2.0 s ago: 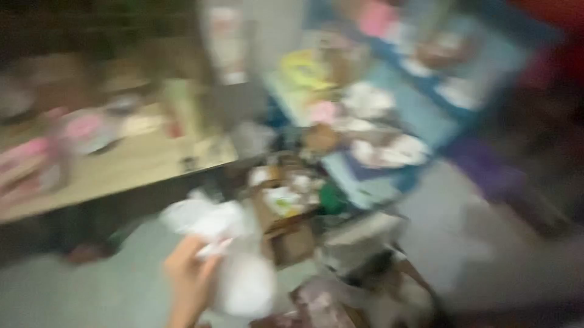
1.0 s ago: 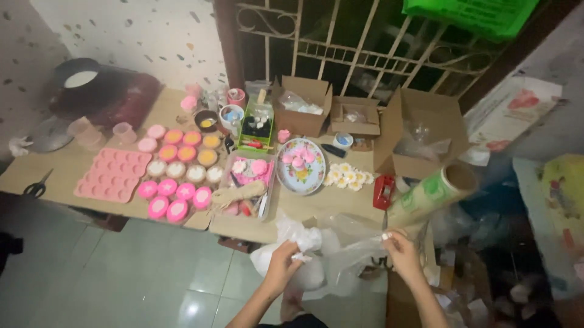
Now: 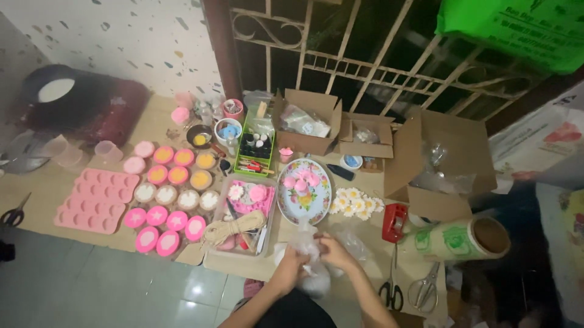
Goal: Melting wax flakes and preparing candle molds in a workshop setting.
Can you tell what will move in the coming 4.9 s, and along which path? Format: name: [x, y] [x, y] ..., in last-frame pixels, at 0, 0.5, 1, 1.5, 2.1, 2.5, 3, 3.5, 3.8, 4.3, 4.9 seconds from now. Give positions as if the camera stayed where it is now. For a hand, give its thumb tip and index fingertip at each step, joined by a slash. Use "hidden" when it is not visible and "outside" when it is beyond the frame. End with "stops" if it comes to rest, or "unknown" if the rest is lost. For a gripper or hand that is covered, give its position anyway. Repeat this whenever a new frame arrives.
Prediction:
plastic bag of white wax flakes: [315, 280] [296, 275] [297, 281] [293, 282] [293, 277] [295, 275] [295, 271] [296, 270] [294, 267] [298, 274] [291, 269]
crumpled white bag with wax chunks: [303, 242] [362, 248] [367, 255] stops
left hand: [309, 265]/[308, 260] [296, 263]/[294, 252] [296, 264]/[293, 246] [297, 261]/[296, 252] [298, 250]/[294, 248] [296, 250]/[295, 245] [278, 252]/[278, 251] [290, 250]/[285, 234] [287, 248]/[289, 243] [303, 260]/[299, 261] [269, 234]/[268, 239]
right hand: [319, 257]/[316, 239] [365, 255]/[369, 243] [306, 261]/[302, 254] [299, 259]/[301, 251] [306, 256]/[310, 251] [309, 263]/[306, 249] [320, 255]/[317, 250] [311, 249]/[311, 238] [349, 244]/[348, 244] [315, 256]/[308, 258] [328, 271]/[329, 276]

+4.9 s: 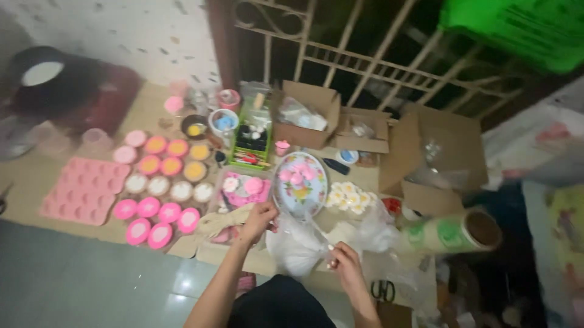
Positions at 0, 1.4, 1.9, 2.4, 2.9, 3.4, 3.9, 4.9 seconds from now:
plastic bag of white wax flakes: [297, 246] hidden hidden hidden [304, 240] [322, 244] [308, 254] [308, 253]
small translucent pink measuring cup: [96, 141] [96, 141] [129, 138] [170, 140] [321, 199] [339, 234] hidden hidden
left hand: [277, 212]/[276, 217] [195, 171]/[192, 164] [125, 135]/[97, 131] [155, 141]/[140, 120] [302, 210]/[318, 170] [321, 224]/[329, 209] [329, 245]/[350, 222] [333, 244]/[359, 217]

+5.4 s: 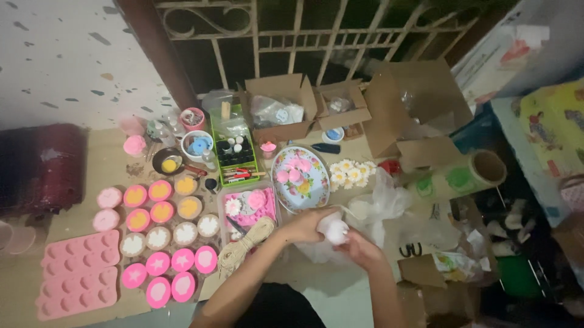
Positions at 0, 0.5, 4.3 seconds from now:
small translucent pink measuring cup: [335, 231] [268, 202] outside
left hand: [324, 238]/[339, 208] [277, 225]/[273, 187] outside
right hand: [346, 236]/[336, 226] [306, 190]/[290, 190] [254, 215]/[257, 212]

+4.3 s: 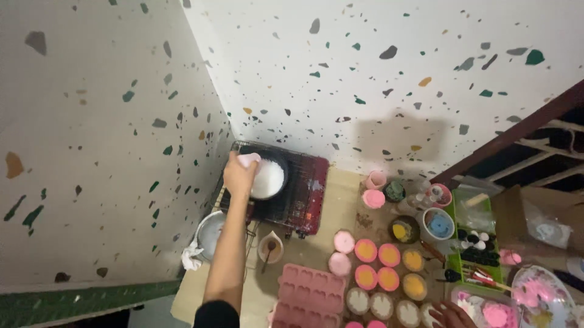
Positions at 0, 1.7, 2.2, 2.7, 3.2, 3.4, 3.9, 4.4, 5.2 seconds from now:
small translucent pink measuring cup: [247, 162] [311, 236] outside stops
left hand: [258, 165]/[240, 158] [314, 240]/[299, 227] [275, 150]/[272, 148] [261, 153]/[258, 150] [330, 228]/[323, 214] outside outside outside outside

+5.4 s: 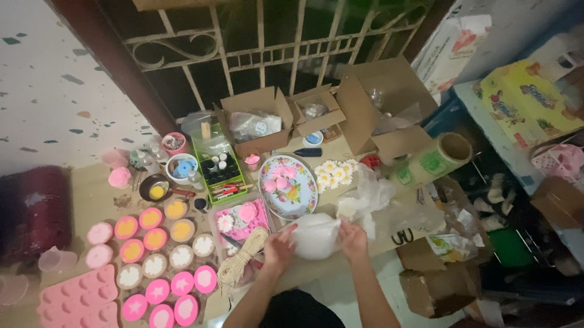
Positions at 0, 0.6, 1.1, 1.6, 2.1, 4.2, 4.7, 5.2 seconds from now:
plastic bag of white wax flakes: [315, 237] [311, 241] [306, 250] [311, 251] [311, 255] hidden hidden hidden
left hand: [287, 234]/[295, 224] [289, 232]/[286, 226] [313, 227]/[305, 226] [307, 230]/[304, 230] [303, 235]/[307, 232] unknown
right hand: [347, 223]/[340, 217] [331, 229]/[330, 228] [308, 237]/[306, 229] [315, 227]/[315, 223] [316, 245]/[308, 229] unknown

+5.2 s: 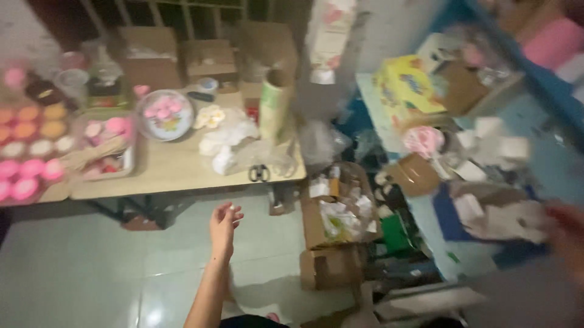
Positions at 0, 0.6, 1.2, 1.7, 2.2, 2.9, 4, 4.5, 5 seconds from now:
clear plastic bag with white block: [263, 157] [282, 170] [207, 140] [212, 159] [204, 154] [194, 164] [188, 150] stops
bundle of beige raffia twine: [99, 153] [99, 153] [99, 153] [99, 153] [99, 153] [99, 153] [129, 148] [58, 144] [65, 158]
knife with wooden handle: [123, 155] [123, 155] [123, 155] [123, 155] [123, 155] [123, 155] [123, 155] [142, 162] [139, 162]
left hand: [231, 210]/[229, 205] [123, 183]/[134, 188] [170, 150]/[194, 152] [179, 157]/[187, 160] [176, 163]/[169, 164] [192, 161]/[196, 162] [126, 162]/[119, 150] [74, 155]/[66, 155] [80, 170]/[74, 171]
right hand: [491, 209]/[493, 194] [262, 161]/[264, 167] [224, 141]/[222, 143] [242, 176]/[248, 169] [229, 169]/[242, 157] [209, 172]/[212, 167] [144, 174]/[149, 167] [148, 177]/[154, 174] [148, 170]/[151, 173]

